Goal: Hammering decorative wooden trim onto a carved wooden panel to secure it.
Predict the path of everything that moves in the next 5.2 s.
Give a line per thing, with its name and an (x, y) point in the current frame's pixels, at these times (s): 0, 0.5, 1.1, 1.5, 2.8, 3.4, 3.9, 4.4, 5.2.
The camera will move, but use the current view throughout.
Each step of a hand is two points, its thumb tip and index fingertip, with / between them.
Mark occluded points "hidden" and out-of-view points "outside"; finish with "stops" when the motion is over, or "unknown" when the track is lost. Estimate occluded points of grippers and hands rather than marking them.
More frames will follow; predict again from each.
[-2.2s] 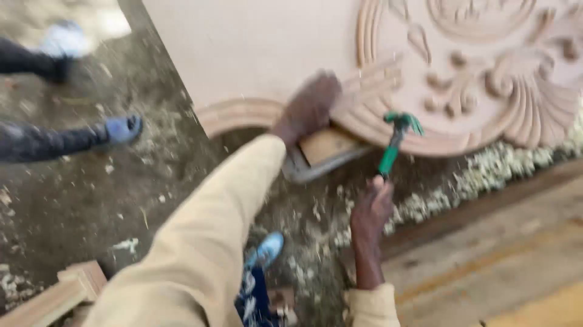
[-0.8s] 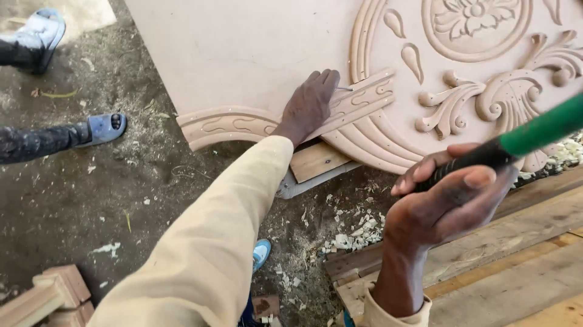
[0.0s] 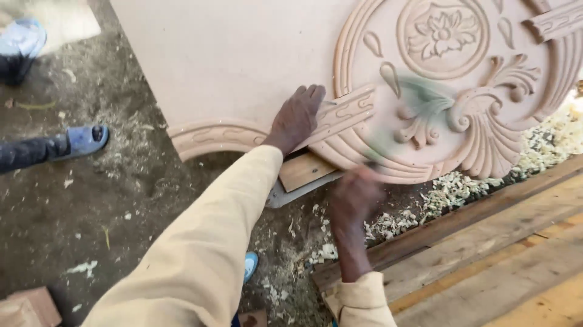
green claw hammer: (394, 132) (374, 159) (402, 117) (389, 105) (401, 130) (387, 130) (392, 156) (381, 178) (383, 180)
long steel nail punch: (328, 102) (342, 94) (361, 85) (363, 85) (362, 105) (363, 105) (348, 115) (372, 92) (187, 118)
left hand: (307, 105)/(316, 99) (323, 106)/(324, 99) (347, 90)/(351, 88) (348, 91)/(353, 88) (352, 100)/(356, 101) (358, 98)/(358, 99) (351, 107)/(359, 97) (346, 100)/(359, 86) (157, 125)/(171, 119)
right hand: (377, 191)/(372, 179) (358, 195)/(350, 199) (390, 160)/(371, 167) (387, 133)/(377, 148) (393, 170)/(371, 177) (388, 163)/(370, 173) (384, 183)/(367, 192) (357, 203)/(353, 209) (361, 210)/(363, 204)

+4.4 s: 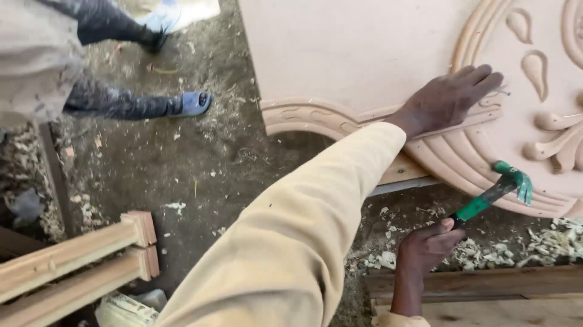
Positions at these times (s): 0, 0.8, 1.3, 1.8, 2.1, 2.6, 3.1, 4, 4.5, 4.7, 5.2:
green claw hammer: (485, 200) (487, 203) (482, 200) (382, 224) (346, 247) (321, 267) (342, 191) (286, 140) (292, 131) (279, 168) (262, 152)
long steel nail punch: (502, 91) (280, 96) (275, 86) (295, 108) (310, 97) (350, 94) (321, 105) (312, 100) (313, 102) (308, 100) (285, 110)
left hand: (461, 97)/(485, 83) (253, 99)/(266, 94) (261, 106)/(268, 90) (277, 120)/(283, 105) (297, 88)/(300, 94) (340, 85)/(341, 88) (319, 81)/(328, 91) (313, 78)/(311, 85) (312, 85)/(310, 87) (299, 77)/(303, 85) (278, 107)/(282, 100)
right hand: (444, 222)/(436, 228) (446, 231)/(451, 225) (453, 222)/(440, 235) (346, 229)/(342, 234) (319, 256)/(307, 260) (299, 281)/(284, 284) (314, 197)/(298, 193) (253, 146)/(257, 157) (259, 163)/(249, 166) (241, 168)/(241, 177) (218, 166)/(220, 171)

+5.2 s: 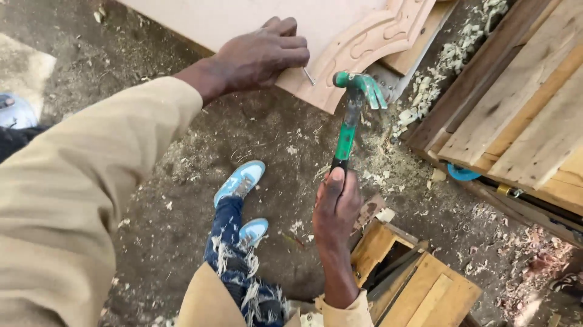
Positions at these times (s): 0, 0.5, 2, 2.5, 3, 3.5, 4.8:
green claw hammer: (349, 130) (421, 149) (531, 264) (377, 169) (395, 137) (369, 121) outside
long steel nail punch: (308, 76) (305, 81) (324, 79) (336, 55) (353, 63) (352, 67) hidden
left hand: (298, 80)/(297, 70) (296, 71)/(299, 74) (316, 85)/(311, 77) (316, 47)/(322, 47) (346, 47)/(346, 52) (347, 55)/(345, 53) (313, 3)/(310, 7)
right hand: (336, 178)/(321, 182) (359, 196)/(341, 191) (413, 243)/(389, 210) (364, 196)/(342, 207) (379, 181)/(358, 181) (365, 165)/(349, 161) outside

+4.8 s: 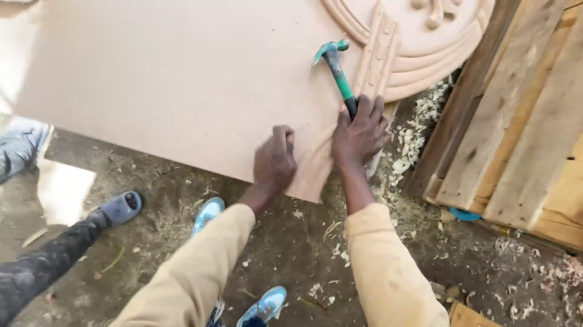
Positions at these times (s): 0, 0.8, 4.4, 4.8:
green claw hammer: (340, 80) (349, 56) (316, 50) (316, 50)
left hand: (287, 134)/(286, 134) (101, 74)/(109, 83) (274, 80)/(276, 79) (270, 89)/(268, 81)
right hand: (344, 108)/(361, 103) (343, 65)/(358, 56) outside outside

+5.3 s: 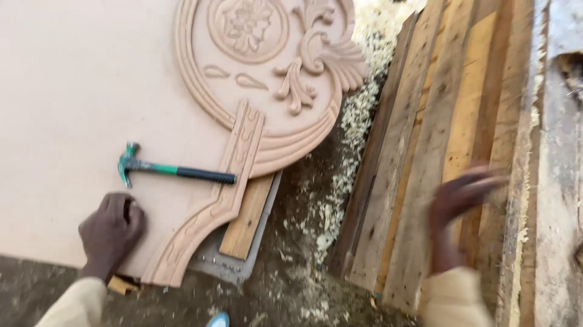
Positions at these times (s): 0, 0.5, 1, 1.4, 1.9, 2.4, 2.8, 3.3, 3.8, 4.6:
green claw hammer: (170, 170) (170, 170) (170, 170) (170, 170) (192, 212) outside outside outside outside outside
small thin nail: hidden hidden (133, 326) (106, 323) (101, 304) (150, 291) (169, 272) (164, 278) stops
left hand: (132, 207)/(129, 203) (136, 257)/(140, 259) (133, 326)/(142, 314) outside/(121, 326) (106, 304)/(118, 302) (155, 285)/(159, 282) (167, 272)/(168, 270) (164, 278)/(165, 277) stops
right hand: (479, 178)/(490, 175) (187, 279)/(187, 283) (133, 320)/(137, 326) (151, 228)/(157, 224) (168, 244)/(180, 240) outside outside outside outside outside

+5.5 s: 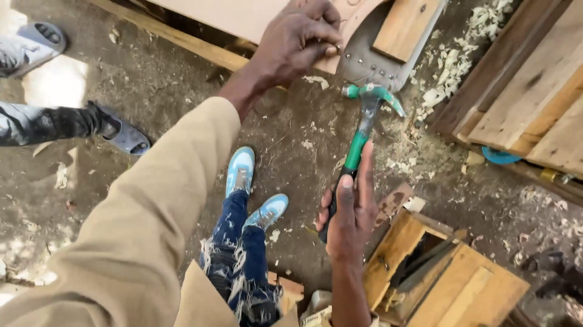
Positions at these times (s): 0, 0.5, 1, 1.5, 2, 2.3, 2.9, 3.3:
green claw hammer: (357, 150) (369, 115) (359, 102) (365, 106) (370, 105) (360, 115) (374, 102) (359, 101)
small thin nail: (339, 49) (340, 49) (340, 51) (342, 53) (340, 54) (330, 65) hidden hidden
left hand: (340, 49)/(339, 50) (342, 49)/(342, 48) (344, 52)/(344, 52) (340, 47)/(343, 50) (344, 55)/(344, 50) (337, 46)/(333, 50) outside outside
right hand: (349, 179)/(373, 145) (353, 164)/(381, 125) (350, 147)/(372, 113) (350, 153)/(370, 117) (352, 151)/(375, 118) (347, 151)/(370, 107) (367, 148)/(387, 111) (357, 147)/(366, 130)

